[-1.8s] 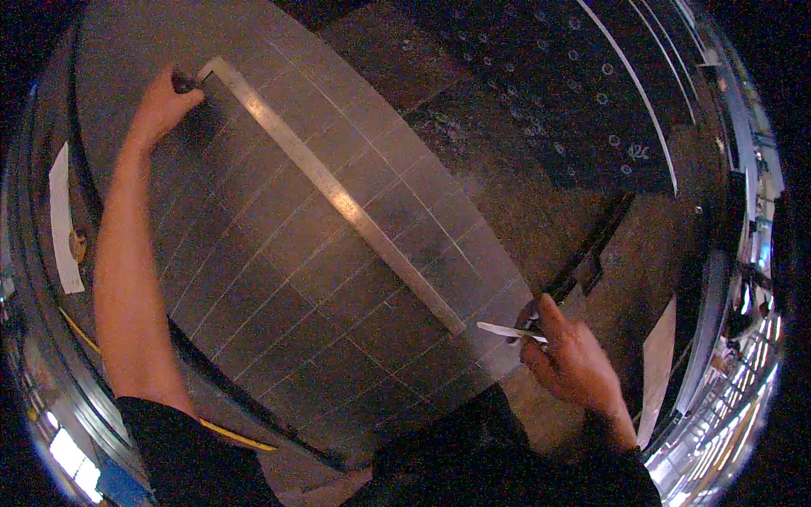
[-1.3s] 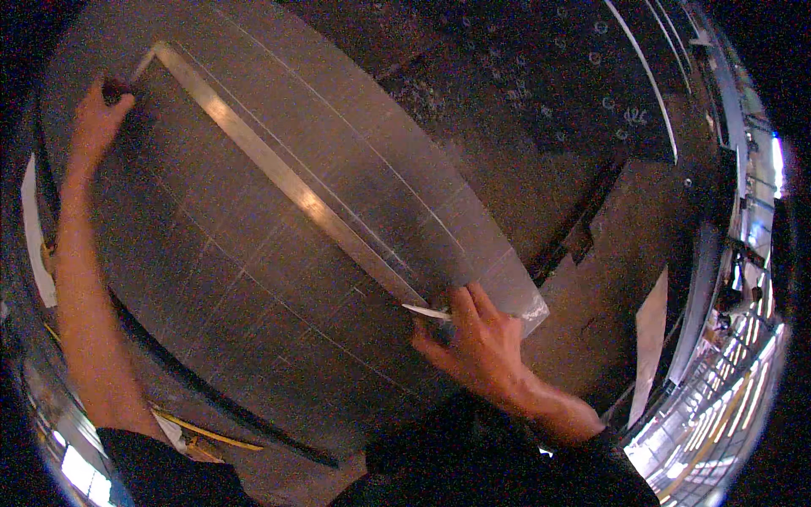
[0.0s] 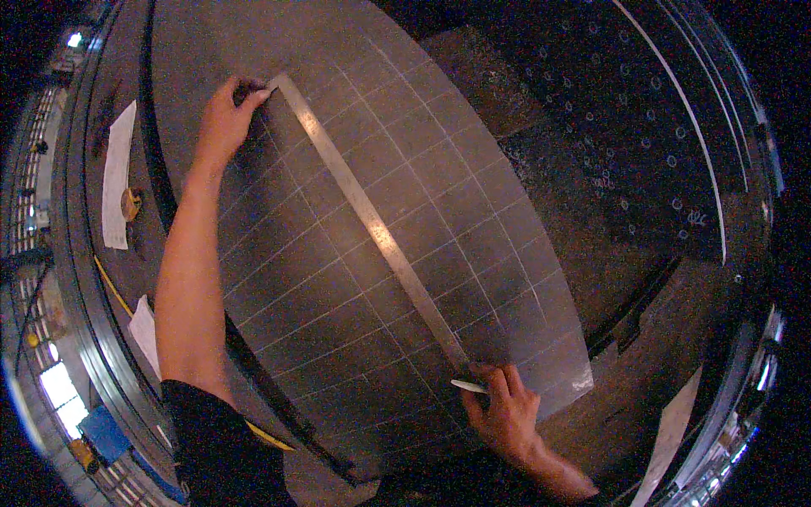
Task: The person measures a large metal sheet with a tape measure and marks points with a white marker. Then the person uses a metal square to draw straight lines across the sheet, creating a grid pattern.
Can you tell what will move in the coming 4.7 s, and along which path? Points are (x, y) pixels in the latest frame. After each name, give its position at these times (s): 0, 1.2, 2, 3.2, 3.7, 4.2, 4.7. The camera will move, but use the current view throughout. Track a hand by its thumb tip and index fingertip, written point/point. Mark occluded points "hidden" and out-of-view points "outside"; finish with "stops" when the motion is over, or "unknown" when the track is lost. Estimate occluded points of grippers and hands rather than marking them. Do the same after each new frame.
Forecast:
L-shaped metal square: (361, 207) (369, 205) (363, 201) (361, 177) stops
left hand: (265, 91)/(254, 86) (272, 73)/(261, 65) (259, 65)/(241, 58) (270, 71)/(263, 67) stops

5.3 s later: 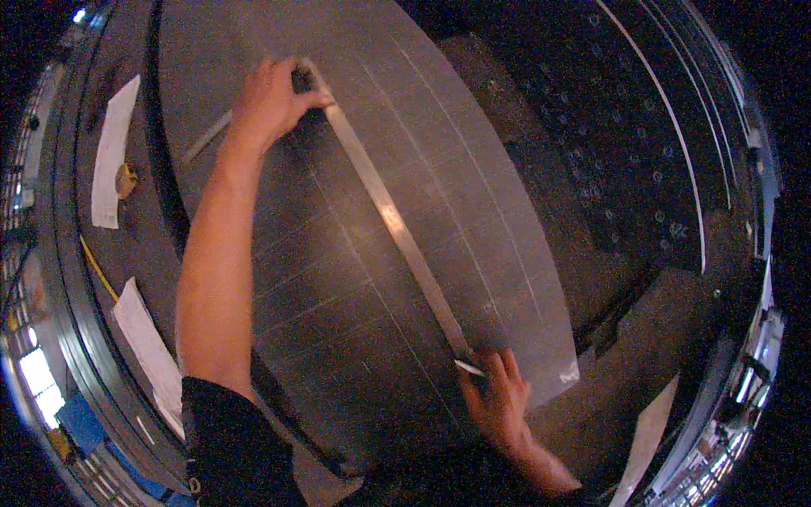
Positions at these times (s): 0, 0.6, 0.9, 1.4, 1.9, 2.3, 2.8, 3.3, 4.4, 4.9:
L-shaped metal square: (378, 193) (376, 200) (371, 199) (377, 193) (386, 178) (383, 179) (376, 177) (345, 302) (468, 332) (467, 333)
white chalk marker stick: (471, 369) (463, 360) (461, 358) (367, 94) (334, 80) (432, 249) (501, 384) (527, 391) (503, 395) (499, 392)
left hand: (324, 97)/(295, 62) (327, 142)/(292, 65) (323, 143)/(291, 67) (343, 157)/(307, 77) (352, 145)/(314, 68) (348, 142)/(308, 67) (263, 81)/(251, 58) (124, 148)/(115, 116) (368, 210)/(349, 196) (369, 211)/(348, 196)
right hand: (469, 375)/(478, 356) (454, 368)/(469, 347) (455, 368)/(469, 344) (380, 114)/(385, 97) (345, 92)/(352, 80) (453, 287)/(459, 268) (519, 404)/(527, 384) (503, 406)/(521, 374) (495, 404)/(512, 388) (496, 402)/(511, 390)

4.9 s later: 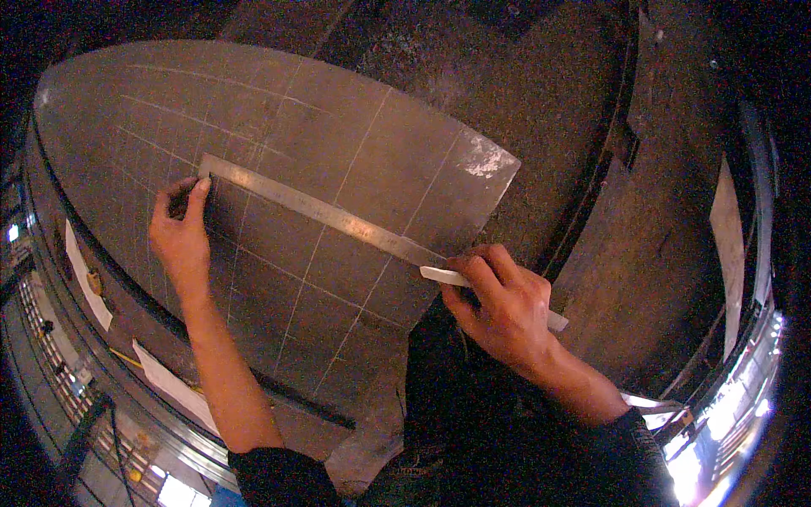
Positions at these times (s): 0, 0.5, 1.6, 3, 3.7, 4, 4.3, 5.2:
L-shaped metal square: (350, 224) (348, 219) (343, 212) (341, 216) (348, 206) (358, 215) (356, 238) (296, 350)
white chalk marker stick: (447, 276) (452, 263) (463, 265) (451, 254) (356, 203) (546, 271) (499, 314) (418, 389)
left hand: (202, 181)/(190, 182) (203, 179)/(192, 180) (207, 174)/(195, 174) (273, 194)/(202, 181) (288, 188)/(206, 168) (279, 190)/(203, 176) (234, 187)/(191, 181) (185, 297)/(171, 282)
right hand: (455, 290)/(460, 268) (444, 280)/(462, 252) (451, 284)/(471, 253) (452, 274)/(462, 248) (392, 234)/(386, 215) (574, 290)/(571, 267) (490, 332)/(511, 308) (407, 405)/(430, 393)

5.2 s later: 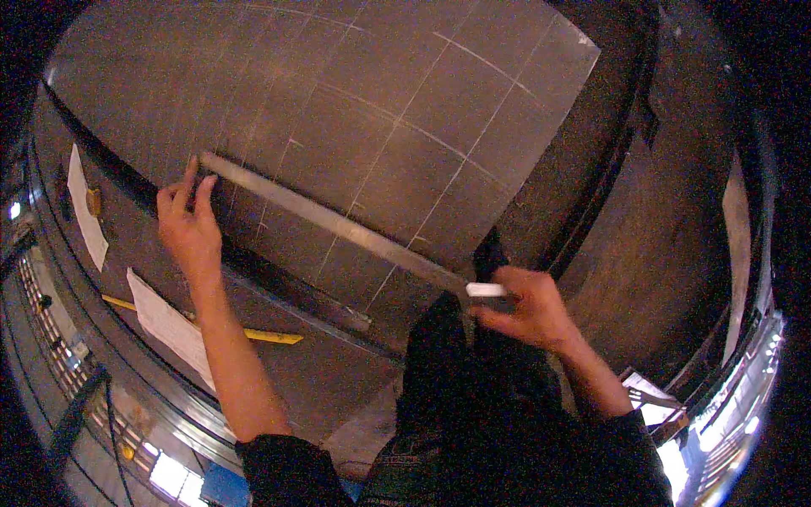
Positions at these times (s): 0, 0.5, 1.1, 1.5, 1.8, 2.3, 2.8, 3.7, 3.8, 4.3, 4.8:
L-shaped metal square: (348, 229) (361, 219) (383, 197) (365, 226) (360, 230) (363, 219) (369, 221) (377, 215) (375, 231) (376, 219) (356, 205)
white chalk marker stick: (488, 290) (453, 269) (453, 260) (434, 289) (434, 294) (442, 287) (438, 286) (452, 275) (447, 284) (435, 259) (370, 191)
left hand: (208, 179)/(194, 161) (251, 177)/(253, 151) (252, 151)/(252, 132) (241, 172)/(240, 155) (242, 176)/(240, 160) (248, 165)/(246, 148) (250, 164)/(246, 148) (262, 163)/(260, 143) (267, 177)/(264, 157) (345, 201)/(285, 166) (349, 201)/(290, 165)
right hand: (476, 312)/(501, 297) (447, 283)/(468, 264) (446, 274)/(460, 243) (428, 283)/(445, 268) (427, 284)/(442, 266) (438, 287)/(449, 263) (433, 283)/(452, 263) (445, 282)/(458, 259) (442, 292)/(453, 271) (431, 273)/(450, 251) (390, 209)/(391, 190)

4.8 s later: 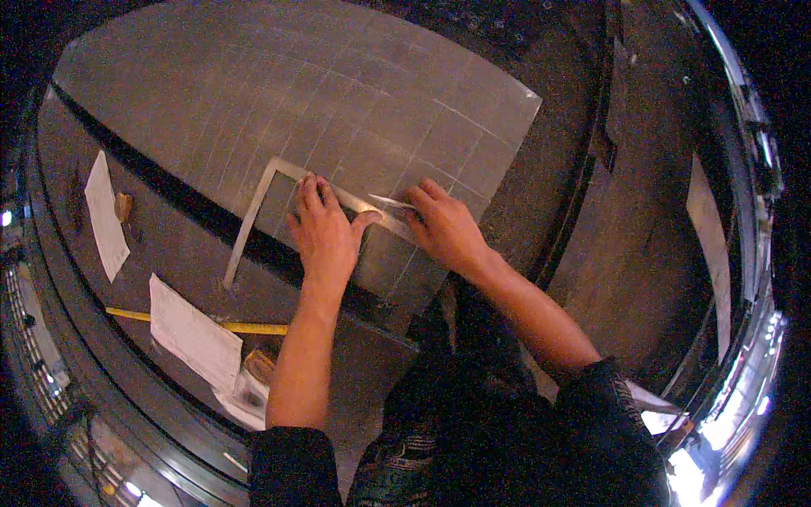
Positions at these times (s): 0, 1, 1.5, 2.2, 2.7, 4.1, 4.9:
L-shaped metal square: (378, 215) (379, 231) (302, 371) (191, 280) (174, 220) (168, 217) (169, 224)
white chalk marker stick: (393, 202) (473, 286) (492, 398) (364, 388) (335, 327) (343, 335) (357, 350)
left hand: (371, 212)/(320, 179) (346, 218)/(300, 186) (173, 346)/(152, 325) (113, 204)/(108, 198) (112, 172)/(107, 168) (114, 174)/(111, 169) (116, 175)/(114, 172)
right hand: (410, 216)/(410, 200) (464, 306)/(483, 289) (484, 405)/(493, 388) (369, 408)/(381, 392) (347, 338)/(345, 317) (341, 349)/(356, 333) (348, 361)/(363, 352)

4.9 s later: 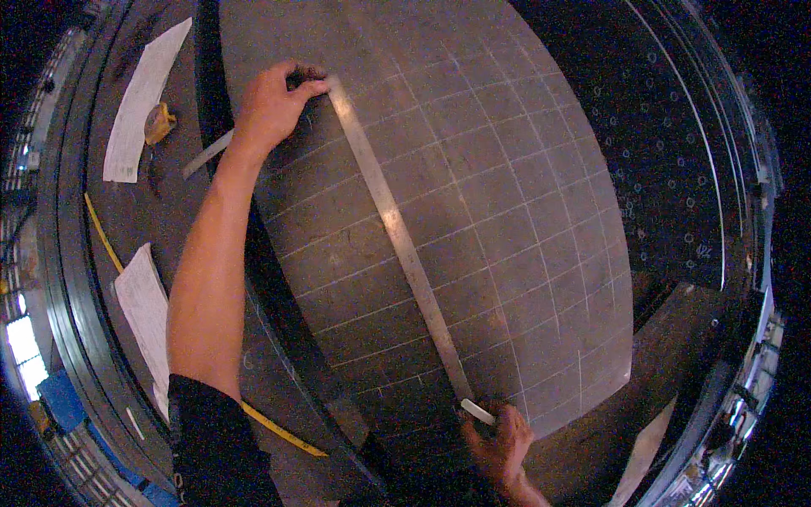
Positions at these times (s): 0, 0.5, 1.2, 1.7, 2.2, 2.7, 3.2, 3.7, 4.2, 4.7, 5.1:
L-shaped metal square: (388, 212) (387, 211) (386, 210) (385, 218) (386, 225) (389, 224) (392, 223) (406, 228) (411, 228) (396, 227) (377, 226)
white chalk marker stick: (479, 412) (479, 411) (480, 410) (478, 405) (472, 399) (470, 397) (473, 391) (457, 291) (382, 98) (359, 123) (424, 307)
left hand: (323, 83)/(312, 73) (323, 81)/(313, 72) (318, 81)/(313, 72) (320, 81)/(307, 64) (314, 96)/(295, 62) (324, 129)/(306, 65) (338, 144)/(308, 70) (363, 165)/(332, 84) (369, 164)/(337, 84) (348, 157)/(325, 82) (328, 151)/(300, 85)
right hand: (463, 417)/(487, 416) (463, 416)/(489, 419) (464, 419)/(490, 416) (466, 415)/(491, 411) (457, 409)/(482, 396) (460, 406)/(482, 392) (464, 399)/(487, 391) (484, 311)/(486, 295) (393, 114)/(398, 98) (370, 145)/(376, 127) (457, 357)/(446, 321)

